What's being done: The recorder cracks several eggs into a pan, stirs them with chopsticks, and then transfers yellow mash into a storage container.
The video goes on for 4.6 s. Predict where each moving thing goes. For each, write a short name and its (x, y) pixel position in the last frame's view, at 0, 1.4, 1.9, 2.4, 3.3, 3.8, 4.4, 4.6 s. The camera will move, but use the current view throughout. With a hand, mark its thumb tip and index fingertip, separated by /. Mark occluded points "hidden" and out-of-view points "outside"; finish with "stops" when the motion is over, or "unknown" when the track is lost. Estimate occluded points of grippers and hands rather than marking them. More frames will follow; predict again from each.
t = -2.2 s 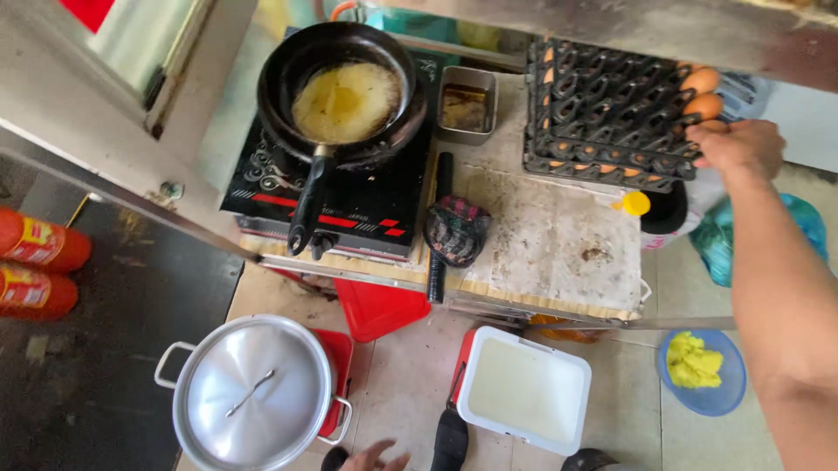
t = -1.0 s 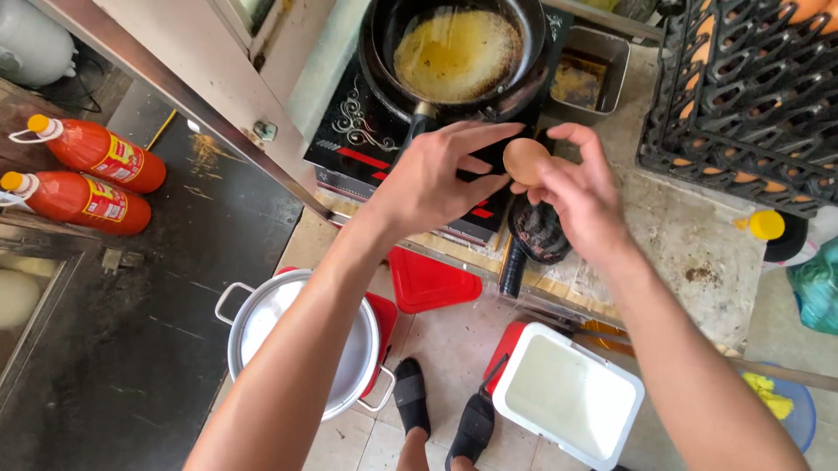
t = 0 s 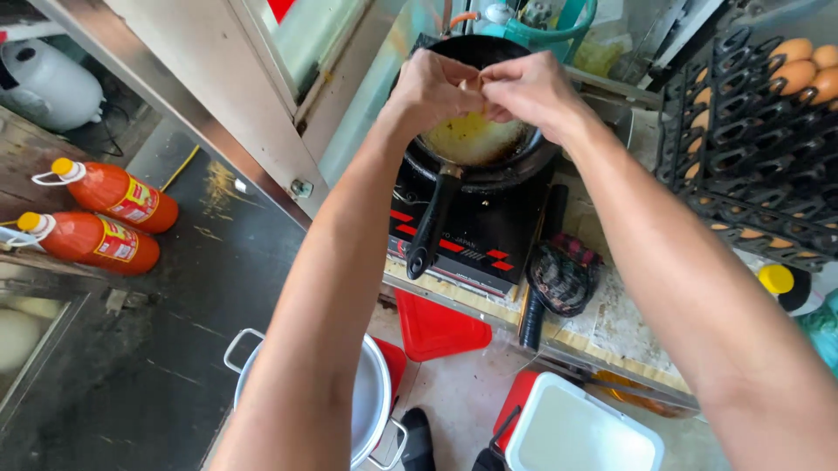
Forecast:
brown egg: (473, 86) (616, 223) (628, 286) stops
brown egg: outside outside outside outside (518, 221) (513, 153) (480, 107) (486, 104)
left hand: (475, 103)/(476, 89) (431, 173)/(410, 176) (426, 193)/(420, 210) (411, 201)/(405, 208) (445, 209)/(443, 187) (502, 180)/(511, 136) (484, 119)/(490, 90) (463, 116)/(481, 92)
right hand: (486, 94)/(475, 85) (595, 224)/(615, 198) (790, 202)/(794, 192) outside (507, 237)/(523, 204) (529, 165)/(520, 137) (487, 108)/(479, 98) (496, 119)/(484, 93)

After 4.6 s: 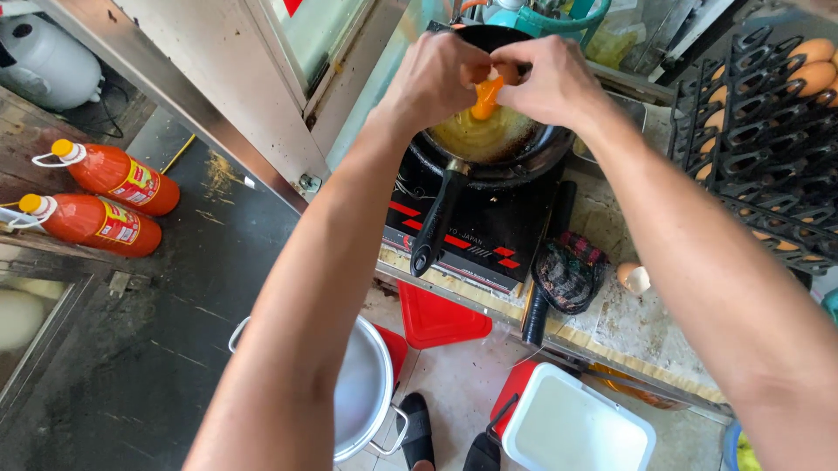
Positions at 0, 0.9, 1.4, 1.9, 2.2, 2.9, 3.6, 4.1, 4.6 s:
brown egg: (495, 75) (624, 139) (644, 249) stops
brown egg: outside outside outside outside (594, 212) (533, 204) (465, 58) (473, 65) (492, 47)
left hand: (470, 88)/(490, 63) (517, 120)/(528, 98) (541, 170)/(552, 144) (504, 164)/(517, 140) (485, 163)/(498, 142) (509, 198)/(535, 149) (491, 79)/(489, 40) (475, 92)/(457, 70) unknown
right hand: (505, 92)/(493, 64) (604, 159)/(633, 116) outside outside (556, 207)/(578, 176) (550, 185)/(545, 158) (487, 58)/(474, 48) (506, 86)/(491, 51) (514, 64)/(512, 32)

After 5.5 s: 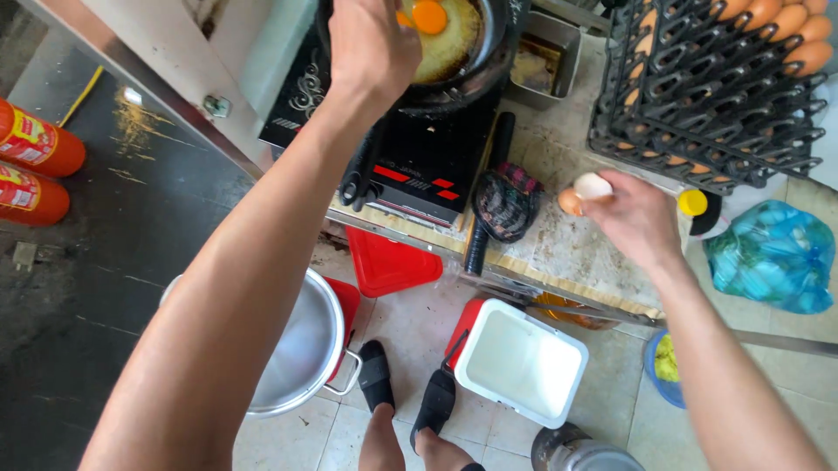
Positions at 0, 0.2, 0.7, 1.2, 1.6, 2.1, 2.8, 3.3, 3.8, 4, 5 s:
brown egg: (592, 187) (593, 230) (585, 232) stops
brown egg: (809, 58) (809, 58) (794, 75) (800, 13) (477, 102) (471, 127) (431, 12) outside outside outside (614, 205)
black plastic egg tray: (720, 79) (720, 79) (720, 79) (720, 79) (720, 79) (720, 79) (720, 79) (720, 79) (720, 79) (720, 79) (714, 95)
left hand: (402, 32)/(394, 7) (398, 25)/outside outside (398, 12)/outside (392, 36)/(394, 14) (410, 54)/(412, 38) (434, 37)/outside (406, 20)/outside unknown
right hand: (583, 209)/(599, 177) (586, 237)/(612, 217) (790, 77)/(815, 77) (795, 18)/(824, 4) (472, 126)/(488, 82) (467, 148)/(479, 110) (446, 28)/outside (409, 5)/outside unknown

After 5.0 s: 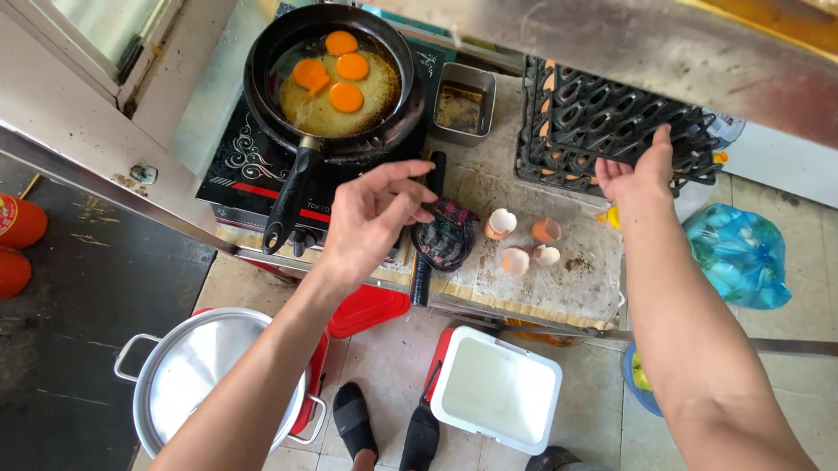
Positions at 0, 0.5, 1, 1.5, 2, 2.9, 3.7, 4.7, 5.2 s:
brown egg: hidden hidden hidden (480, 238) (501, 320) hidden hidden (688, 153) (437, 189)
black plastic egg tray: (628, 115) (637, 119) (655, 153) (581, 232) (576, 258) (641, 186) (619, 144) (596, 118) (596, 118)
left hand: (410, 195)/(423, 166) (435, 209)/(448, 191) (465, 162)/(463, 153) (482, 124)/(524, 154) (431, 201)/(500, 199) (570, 234)/(562, 230) (497, 287)/(494, 284) (477, 282)/(488, 273) (363, 194)/(376, 182)
right hand: (666, 125)/(628, 138) (659, 118)/(645, 133) (680, 163)/(676, 162) (668, 227)/(657, 213) (698, 190)/(698, 185) (740, 207)/(710, 187) (706, 146)/(703, 152) (694, 140)/(697, 141) (439, 206)/(444, 169)

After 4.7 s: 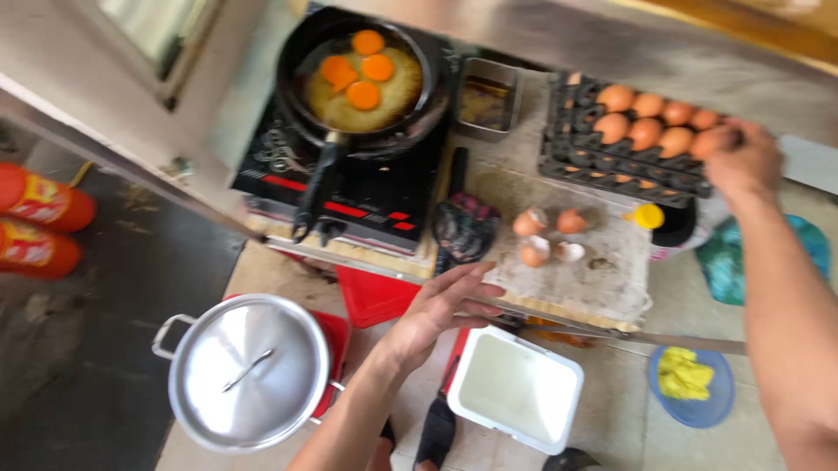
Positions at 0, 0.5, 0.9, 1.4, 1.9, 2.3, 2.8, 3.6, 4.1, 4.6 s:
brown egg: (711, 143) (439, 180) (418, 181) (384, 110) (344, 58) (354, 65) (379, 48) (529, 232) stops
long black cylindrical stick: (452, 209) (452, 209) (452, 209) (452, 209) (452, 209) (452, 209) (452, 209) (430, 225) (428, 196) (444, 205)
wooden chopsticks: (418, 207) (418, 207) (418, 207) (418, 207) (418, 207) (418, 207) (418, 207) (418, 207) (418, 207) (414, 229)
left hand: (472, 272)/(488, 264) (359, 184)/(375, 173) (371, 175)/(372, 162) (381, 134)/(386, 93) (350, 76)/(353, 47) (338, 88)/(345, 60) (325, 44)/(331, 28) (429, 288)/(412, 297) (429, 268)/(415, 267) (415, 274)/(407, 280)
right hand: (717, 128)/(721, 130) (441, 197)/(446, 160) (417, 196)/(420, 161) (400, 126)/(388, 95) (353, 67)/(337, 53) (365, 80)/(346, 56) unknown

